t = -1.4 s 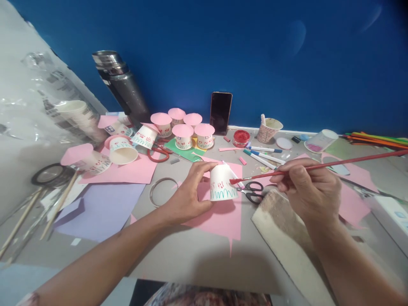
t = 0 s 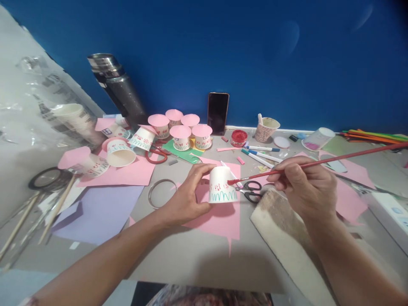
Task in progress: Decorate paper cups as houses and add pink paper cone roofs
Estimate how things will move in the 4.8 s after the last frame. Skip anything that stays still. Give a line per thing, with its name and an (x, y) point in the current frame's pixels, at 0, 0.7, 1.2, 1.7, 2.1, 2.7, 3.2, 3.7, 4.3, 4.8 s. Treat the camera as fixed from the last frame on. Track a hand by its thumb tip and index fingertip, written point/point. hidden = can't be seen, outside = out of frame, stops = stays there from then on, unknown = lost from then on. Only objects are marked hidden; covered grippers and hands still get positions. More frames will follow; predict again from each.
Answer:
long red paintbrush: (310, 164) (310, 164) (312, 164) (309, 167) (310, 166) (313, 167) (268, 203) (254, 203) (302, 173) (302, 178)
left hand: (213, 202)/(218, 168) (213, 201)/(218, 168) (213, 203)/(219, 169) (215, 202)/(220, 169) (213, 202)/(219, 169) (218, 202)/(220, 169) (224, 212)/(221, 169) (220, 209)/(224, 170) (215, 202)/(217, 169) (215, 202)/(217, 169)
right hand: (286, 161)/(278, 170) (286, 162)/(278, 170) (288, 161)/(280, 170) (283, 167)/(274, 175) (285, 167)/(277, 174) (289, 166)/(280, 174) (243, 218)/(242, 169) (235, 210)/(235, 172) (292, 169)/(277, 175) (287, 177)/(277, 180)

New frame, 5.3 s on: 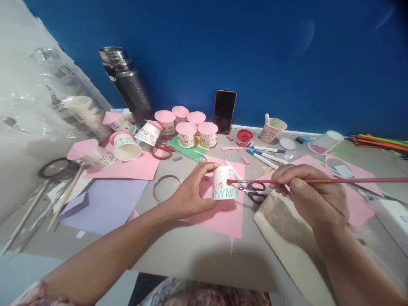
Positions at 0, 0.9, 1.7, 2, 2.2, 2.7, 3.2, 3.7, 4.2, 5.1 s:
long red paintbrush: (311, 181) (313, 180) (317, 179) (319, 179) (316, 179) (314, 180) (321, 178) (321, 178) (318, 184) (324, 182)
right hand: (290, 179)/(280, 185) (291, 177)/(282, 183) (293, 178)/(284, 182) (298, 176)/(288, 180) (294, 177)/(285, 182) (291, 179)/(281, 184) (300, 175)/(289, 180) (297, 176)/(287, 181) (296, 183)/(285, 187) (301, 180)/(290, 184)

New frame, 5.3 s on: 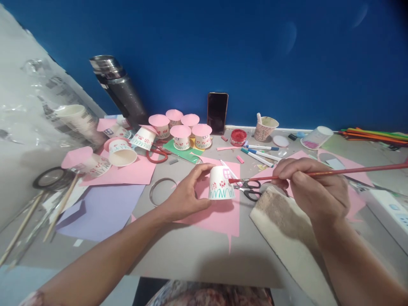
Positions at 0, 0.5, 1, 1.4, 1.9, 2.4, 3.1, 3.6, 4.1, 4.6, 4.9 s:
long red paintbrush: (312, 174) (317, 175) (317, 177) (319, 176) (321, 177) (317, 178) (322, 175) (322, 176) (321, 176) (284, 195) (259, 199)
left hand: (212, 201)/(216, 167) (214, 201)/(217, 168) (215, 202)/(218, 169) (215, 203)/(218, 169) (216, 203)/(218, 169) (215, 203)/(219, 170) (217, 203)/(219, 171) (217, 204)/(219, 171) (217, 203)/(219, 170) (220, 202)/(220, 164) (223, 214)/(225, 168)
right hand: (293, 173)/(282, 177) (293, 175)/(281, 180) (294, 176)/(281, 182) (295, 175)/(283, 181) (298, 176)/(285, 182) (292, 178)/(280, 184) (299, 173)/(286, 179) (298, 174)/(285, 180) (298, 174)/(285, 180) (247, 199)/(248, 167) (231, 210)/(235, 170)

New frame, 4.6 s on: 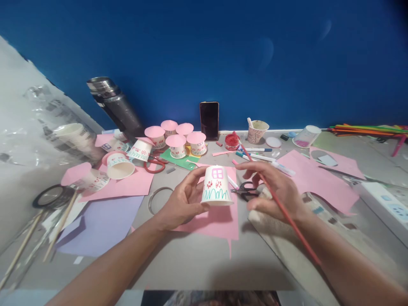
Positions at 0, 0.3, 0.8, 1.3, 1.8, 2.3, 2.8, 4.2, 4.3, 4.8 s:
long red paintbrush: (274, 195) (252, 201) (299, 176) (294, 179) (290, 181) (294, 178) (295, 178) (296, 178) (295, 179) (306, 171)
left hand: (215, 207)/(213, 170) (219, 218)/(219, 173) (211, 205)/(212, 173) stops
right hand: (240, 202)/(240, 171) (227, 214)/(228, 175) (276, 171)/(259, 164) (276, 176)/(264, 182) (269, 179)/(258, 186) (273, 177)/(261, 184) (277, 174)/(264, 181) (277, 176)/(263, 184) (274, 177)/(261, 186) (286, 166)/(271, 173)

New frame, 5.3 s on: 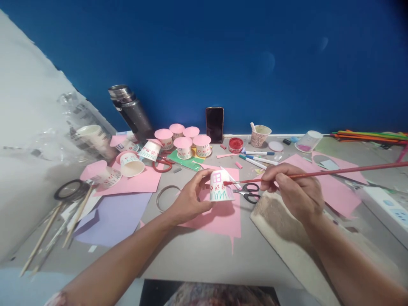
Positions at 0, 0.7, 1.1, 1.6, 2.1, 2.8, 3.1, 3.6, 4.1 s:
long red paintbrush: (301, 175) (299, 176) (302, 175) (298, 173) (297, 173) (305, 173) (302, 174) (306, 172) (304, 166)
right hand: (274, 174)/(263, 182) (278, 175)/(266, 185) (280, 172)/(269, 180) (276, 170)/(265, 180) (274, 171)/(264, 182) (274, 171)/(265, 185) (272, 171)/(263, 186) (279, 168)/(268, 179) (282, 159)/(271, 170)

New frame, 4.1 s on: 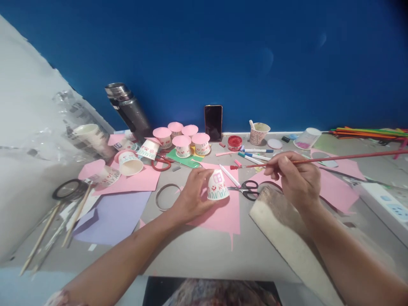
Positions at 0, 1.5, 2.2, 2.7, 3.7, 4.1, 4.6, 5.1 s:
white paper cup with drawn windows, flowers and grass: (217, 185) (202, 165) (211, 170) (212, 177) (205, 165) (204, 164) (206, 171) (207, 174)
long red paintbrush: (302, 162) (242, 109) (242, 109) (242, 109) (244, 112) (291, 115) (272, 144) (268, 147)
left hand: (220, 198)/(215, 173) (201, 177)/(194, 154) (205, 189)/(199, 151) (205, 190)/(208, 161) (203, 180)/(196, 154) (203, 178)/(194, 154) (203, 186)/(199, 158) (204, 189)/(200, 162)
right hand: (281, 156)/(269, 167) (240, 118)/(243, 115) (218, 181)/(215, 157) (229, 169)/(225, 146) (237, 114)/(242, 121) (278, 107)/(266, 118) (273, 136)/(267, 144) (265, 145)/(260, 149)

